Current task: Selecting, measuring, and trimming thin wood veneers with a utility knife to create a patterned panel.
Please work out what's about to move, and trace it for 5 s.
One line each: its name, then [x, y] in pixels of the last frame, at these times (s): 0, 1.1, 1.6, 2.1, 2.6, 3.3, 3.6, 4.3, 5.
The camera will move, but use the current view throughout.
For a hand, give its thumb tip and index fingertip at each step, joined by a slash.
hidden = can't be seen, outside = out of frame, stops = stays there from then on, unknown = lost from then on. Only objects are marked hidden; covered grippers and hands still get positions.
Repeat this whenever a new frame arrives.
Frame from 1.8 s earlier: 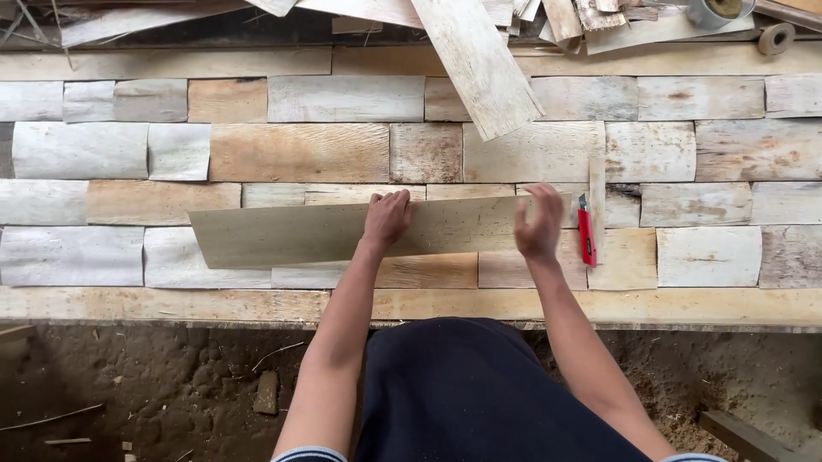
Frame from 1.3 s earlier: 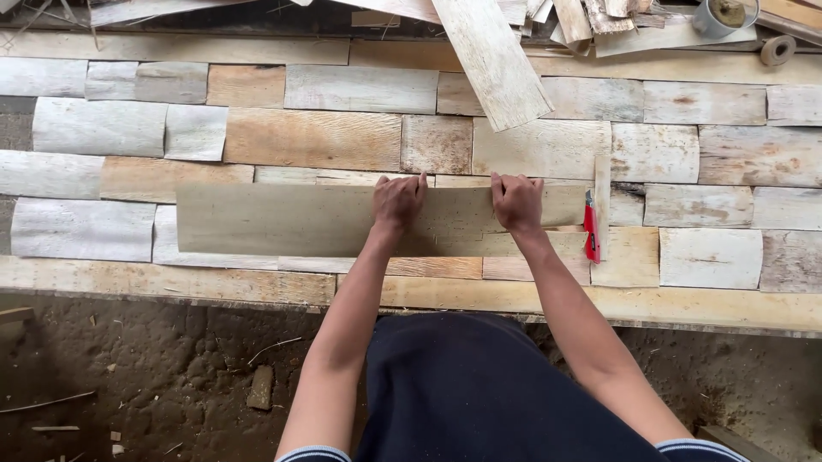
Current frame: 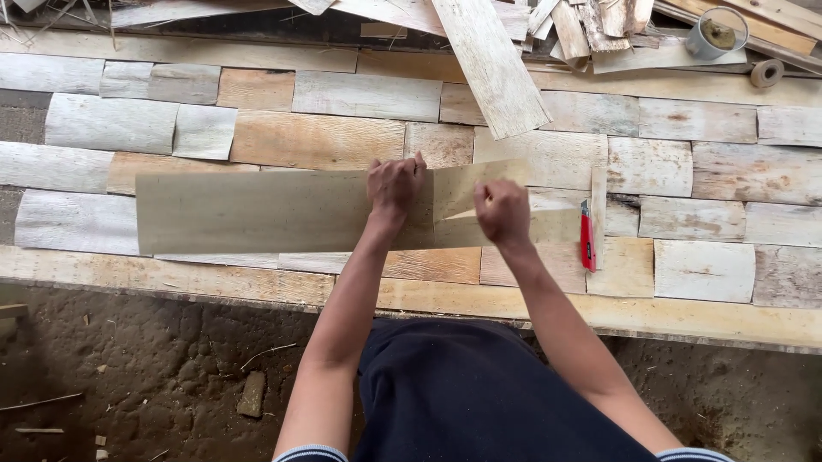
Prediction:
long wide tan veneer sheet: [353, 210] [364, 219] [367, 218] [356, 225] [339, 208] [270, 143] [300, 208] [239, 264] [237, 191]
left hand: [418, 156]/[413, 180] [412, 153]/[412, 180] [414, 153]/[409, 187] [423, 149]/[420, 182] [429, 149]/[421, 181] [460, 215]/[449, 226] [448, 239]/[448, 234] [401, 246]/[409, 247] [380, 291]/[385, 291]
right hand: [475, 186]/[483, 203] [467, 196]/[478, 228] [467, 197]/[478, 226] [459, 199]/[469, 229] [487, 181]/[489, 186] [458, 225]/[448, 215] [449, 231]/[446, 215] [397, 228]/[396, 208] [388, 185]/[388, 187]

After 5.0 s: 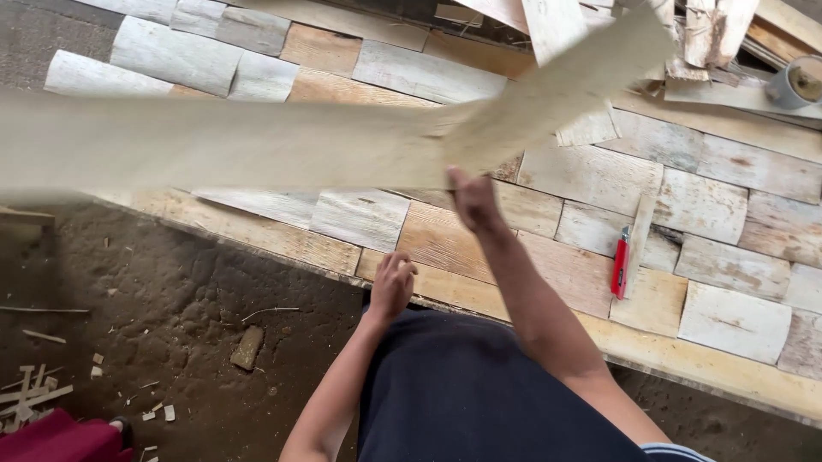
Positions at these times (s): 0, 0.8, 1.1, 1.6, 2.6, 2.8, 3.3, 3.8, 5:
long wide tan veneer sheet: [302, 145] [528, 116] [510, 139] stops
left hand: [408, 274]/[413, 274] [327, 229]/[312, 210] [300, 222]/[297, 204] [302, 213]/[310, 185] [301, 213]/[309, 182] [300, 215]/[309, 182] [296, 216]/[308, 181] [293, 217]/[305, 180] [306, 210]/[314, 185]
right hand: [442, 171]/[441, 173] [569, 185]/[587, 191] [486, 217]/[495, 213] [371, 229]/[397, 213] [369, 228]/[389, 216] [371, 228]/[390, 217] [376, 226]/[391, 219] [379, 225]/[390, 223] [389, 227]/[396, 223]

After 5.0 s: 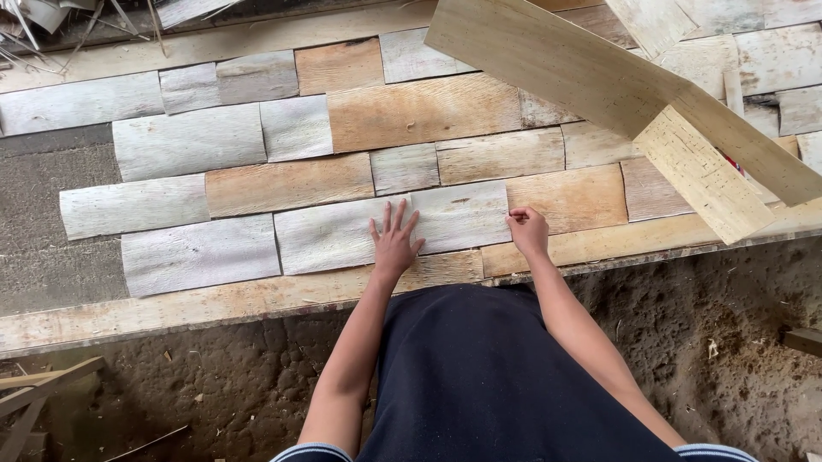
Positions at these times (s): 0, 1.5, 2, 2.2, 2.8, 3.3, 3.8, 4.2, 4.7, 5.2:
long wide tan veneer sheet: [593, 77] [593, 77] [593, 77] [593, 77] [593, 77] [605, 78] [598, 91] [552, 65] [514, 177] [550, 203]
left hand: [424, 242]/[419, 214] [414, 238]/[414, 211] [422, 242]/[414, 212] [424, 243]/[415, 213] [476, 224]/[476, 208] [558, 206]/[565, 192] [619, 124]/[632, 110] [700, 59]/[713, 25] [662, 115]/[629, 121] [655, 125]/[625, 164]
right hand: [506, 220]/[509, 212] [505, 220]/[506, 216] [505, 221]/[506, 216] [505, 221]/[505, 216] [634, 184]/[637, 178] [730, 121]/[730, 109] [750, 105]/[746, 105] [767, 75]/[760, 76] [730, 96]/[718, 94] [684, 116]/[680, 144]

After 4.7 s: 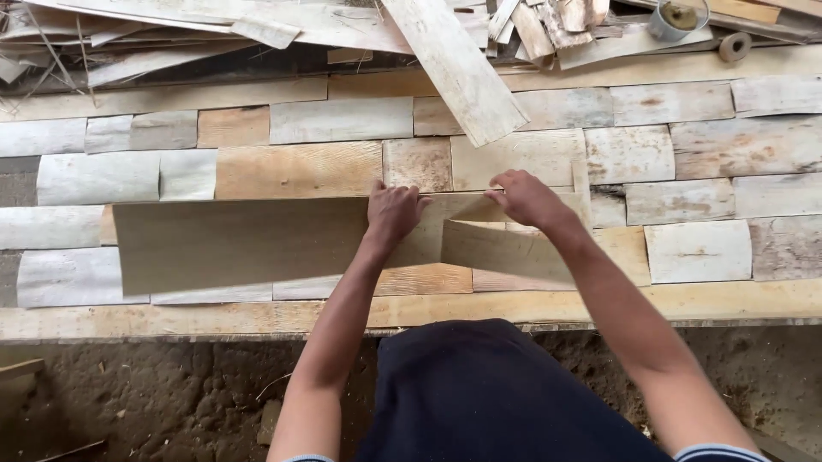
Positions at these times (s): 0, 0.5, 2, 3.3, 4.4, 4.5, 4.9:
long wide tan veneer sheet: [334, 239] [368, 266] [359, 280] [351, 281] stops
left hand: [433, 201]/[414, 203] [415, 210]/[399, 240] [410, 224]/[397, 250] [391, 249]/[391, 230] stops
right hand: [489, 191]/[492, 187] [446, 204]/[462, 227] [433, 230]/[453, 229] [439, 266]/[436, 240] [507, 203]/[524, 200] [512, 200]/[525, 201] [544, 208]/[555, 201]

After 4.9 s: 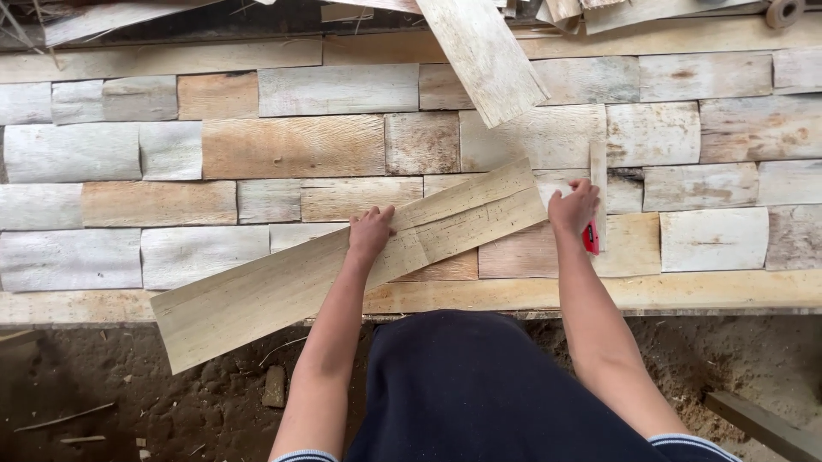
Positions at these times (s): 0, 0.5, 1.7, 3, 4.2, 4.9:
red utility knife: [591, 231] [584, 205] [410, 222] [417, 239] [428, 265] [455, 275]
right hand: [558, 194]/[570, 187] [576, 218]/[591, 211] [397, 229]/[407, 237] [404, 251]/[415, 261] [412, 278]/[423, 285] [436, 292]/[447, 292]

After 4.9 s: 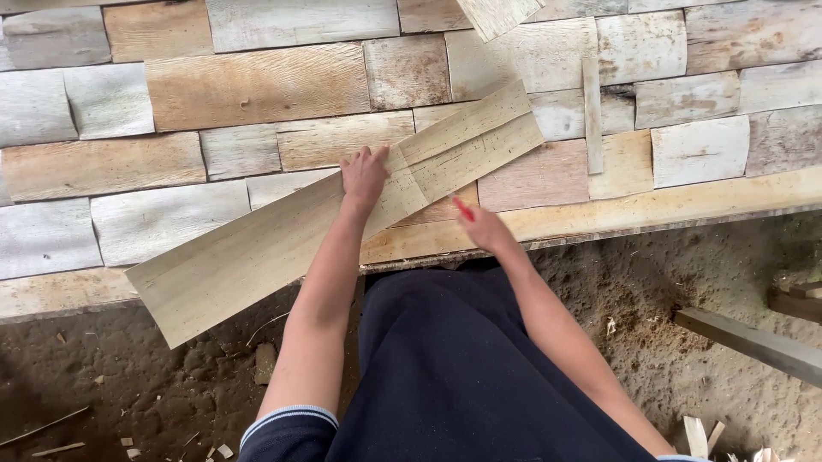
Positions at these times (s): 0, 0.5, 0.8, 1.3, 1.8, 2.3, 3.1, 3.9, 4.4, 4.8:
red utility knife: [464, 209] [521, 193] [522, 204] [522, 204] [522, 204] [522, 204] [522, 204] [522, 204] [522, 204] hidden
long wide tan veneer sheet: [337, 212] [352, 209] [373, 196] [309, 215] [294, 220] [259, 218] [275, 220] stops
short speckled tan veneer piece: hidden hidden hidden [478, 145] [468, 130] [494, 131] [458, 175] [298, 315] [172, 364] [134, 372]
left hand: [386, 175]/[387, 150] [388, 165]/[385, 142] [387, 160]/[385, 137] [386, 147]/[380, 116] [393, 178]/[391, 147] [370, 178]/[372, 155] [399, 209]/[396, 201] [233, 370]/[221, 364] [143, 425]/[127, 423] [112, 435]/[96, 438]
right hand: [453, 222]/[460, 225] [510, 188]/[526, 188] [477, 157]/[472, 168] [475, 151]/[467, 153] [460, 135]/[453, 134] [470, 158]/[472, 156] [484, 166]/[484, 164] [346, 293]/[338, 273] [192, 312]/[205, 293] [156, 310]/[163, 296]

